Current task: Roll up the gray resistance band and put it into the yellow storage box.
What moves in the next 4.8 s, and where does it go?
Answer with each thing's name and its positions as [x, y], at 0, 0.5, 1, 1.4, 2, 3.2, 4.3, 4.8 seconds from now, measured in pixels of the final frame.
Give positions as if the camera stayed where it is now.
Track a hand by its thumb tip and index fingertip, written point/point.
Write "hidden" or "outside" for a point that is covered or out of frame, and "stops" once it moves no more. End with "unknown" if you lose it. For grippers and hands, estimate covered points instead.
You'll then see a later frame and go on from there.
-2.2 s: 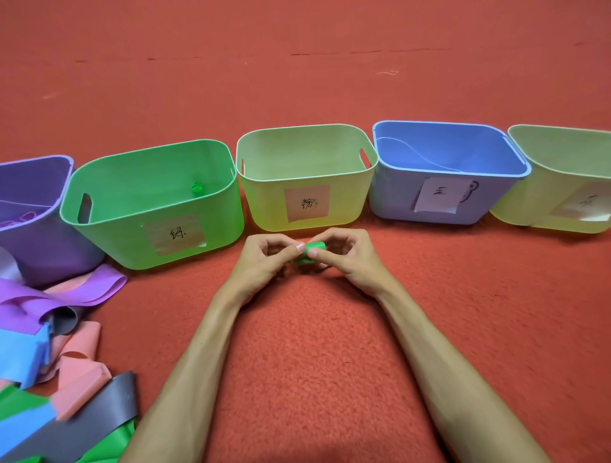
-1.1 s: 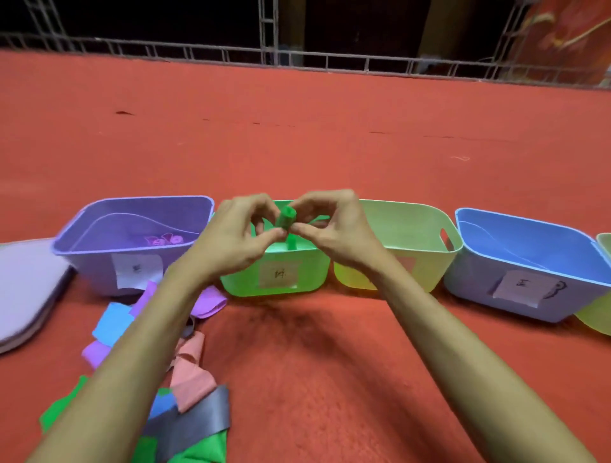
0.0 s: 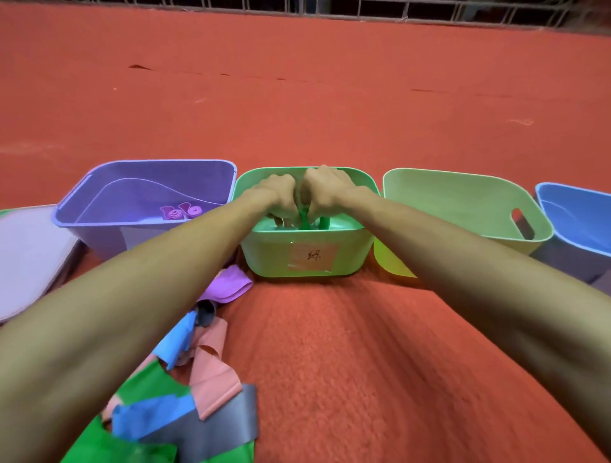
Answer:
gray resistance band: [215, 427] [215, 427] [215, 427] [195, 407] [453, 360] [442, 417] [427, 415] [427, 420]
blue resistance band: [151, 415] [151, 415] [151, 415] [163, 394] [172, 360] stops
left hand: [293, 227]/[290, 218] [252, 200]/[249, 209] [147, 420]/[151, 415] [139, 388]/[141, 395] [540, 329]/[489, 266] outside [459, 314]/[463, 307] [461, 312]/[462, 307]
right hand: [314, 222]/[310, 208] [280, 209]/[291, 205] outside/[193, 432] [197, 434]/[196, 433] [489, 261]/[532, 279] [469, 313]/[473, 300] [472, 312]/[478, 307] [472, 302]/[466, 306]

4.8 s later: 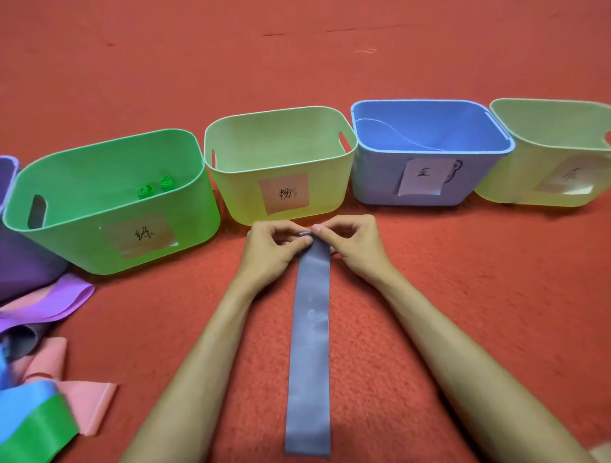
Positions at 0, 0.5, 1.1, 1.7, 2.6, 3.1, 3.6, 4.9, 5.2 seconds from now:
gray resistance band: [310, 342] [310, 344] [310, 343] [310, 345] [312, 336] [311, 333] [313, 325] [316, 310] [316, 308]
left hand: [311, 240]/[311, 235] [306, 236]/[307, 240] [307, 248]/[309, 239] [308, 243]/[308, 239] [309, 246]/[311, 239] [308, 246]/[308, 244] [308, 247]/[309, 244] [310, 253]/[310, 243] [303, 239]/[299, 251]
right hand: [317, 228]/[314, 233] [316, 234]/[314, 231] [315, 248]/[317, 240] [312, 241]/[316, 237] [313, 246]/[315, 235] [316, 249]/[314, 241] stops

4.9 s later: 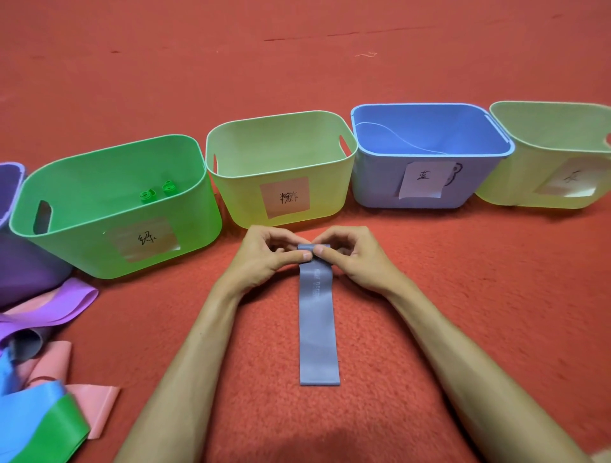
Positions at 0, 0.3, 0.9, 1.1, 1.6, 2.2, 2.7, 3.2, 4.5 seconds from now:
gray resistance band: [317, 313] [317, 312] [319, 306] [320, 301] [318, 298] [317, 289] [318, 282] [318, 279] [315, 267]
left hand: [311, 257]/[311, 247] [304, 242]/[300, 255] [308, 258]/[306, 249] [311, 247]/[309, 252] [309, 255]/[309, 247] [308, 250]/[309, 247] [309, 246]/[308, 254] [312, 257]/[311, 247] [308, 254]/[308, 244]

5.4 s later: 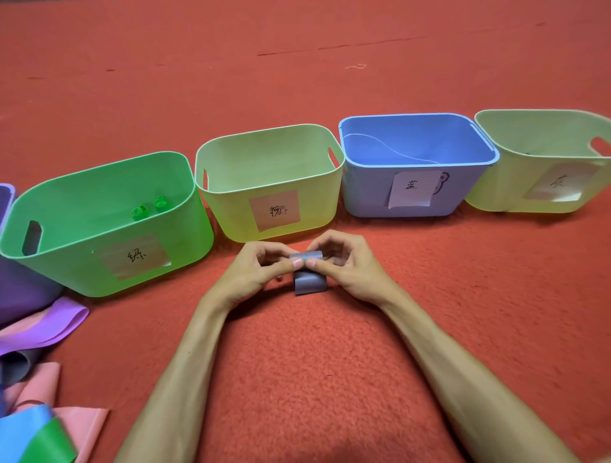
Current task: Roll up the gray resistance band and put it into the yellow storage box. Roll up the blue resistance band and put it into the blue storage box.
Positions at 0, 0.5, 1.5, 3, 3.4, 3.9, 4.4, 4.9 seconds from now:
gray resistance band: [309, 272] [307, 269] [308, 255] [521, 139] [516, 158] [532, 151] [532, 151] hidden
left hand: [300, 263]/[303, 262] [300, 270]/[300, 258] [304, 263]/[304, 250] [515, 152]/[516, 133] [505, 166]/[506, 158] [540, 118]/[545, 123] [281, 264]/[280, 281] outside
right hand: [307, 262]/[309, 256] [308, 263]/[308, 257] [301, 264]/[313, 260] [517, 154]/[530, 139] [519, 168]/[528, 147] [565, 94]/[560, 90] [284, 238]/[283, 242] [47, 417]/[78, 401]

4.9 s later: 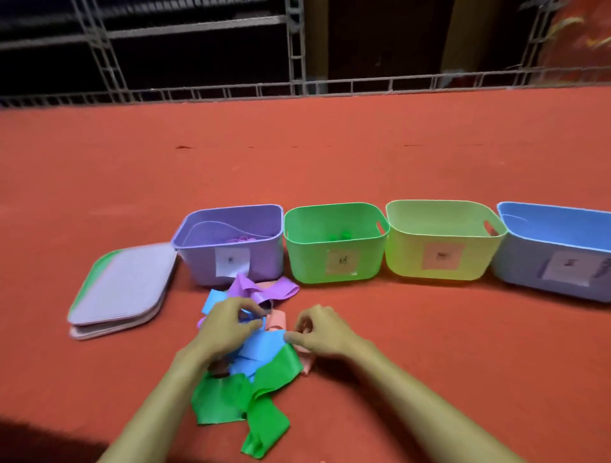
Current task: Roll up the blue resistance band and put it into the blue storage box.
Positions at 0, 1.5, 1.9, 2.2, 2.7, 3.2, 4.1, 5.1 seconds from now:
blue resistance band: [258, 349] [410, 307] [477, 362] [430, 385] [420, 380] [425, 382] [427, 387] [428, 391]
left hand: [259, 328]/[265, 323] [431, 282]/[438, 294] [436, 293]/[495, 348] [460, 380]/[436, 386] [433, 305]/[431, 308] [430, 295]/[432, 295] [428, 286]/[428, 292] [427, 290]/[428, 292]
right hand: [288, 337]/[299, 338] [460, 308]/[453, 297] [488, 257]/[496, 249] [445, 313]/[452, 311] [440, 300]/[444, 301] [435, 284]/[434, 288] [438, 281]/[435, 288] [435, 293]/[435, 292]

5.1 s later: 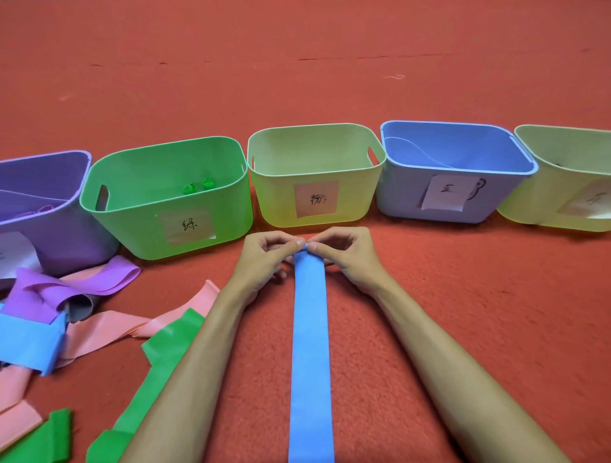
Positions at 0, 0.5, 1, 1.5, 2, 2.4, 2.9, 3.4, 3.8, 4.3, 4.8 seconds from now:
blue resistance band: [311, 353] [310, 351] [309, 340] [311, 332] [311, 324] [310, 323] [311, 315] [313, 308] [314, 301] [310, 290] [305, 281]
left hand: [302, 244]/[303, 246] [303, 254]/[303, 248] [302, 251]/[302, 248] [301, 250]/[301, 253] [301, 244]/[300, 254] [304, 256]/[303, 251] [303, 258]/[302, 253] [302, 252]/[302, 254] [304, 252]/[305, 253] [301, 261]/[300, 249] [300, 256]/[302, 248]

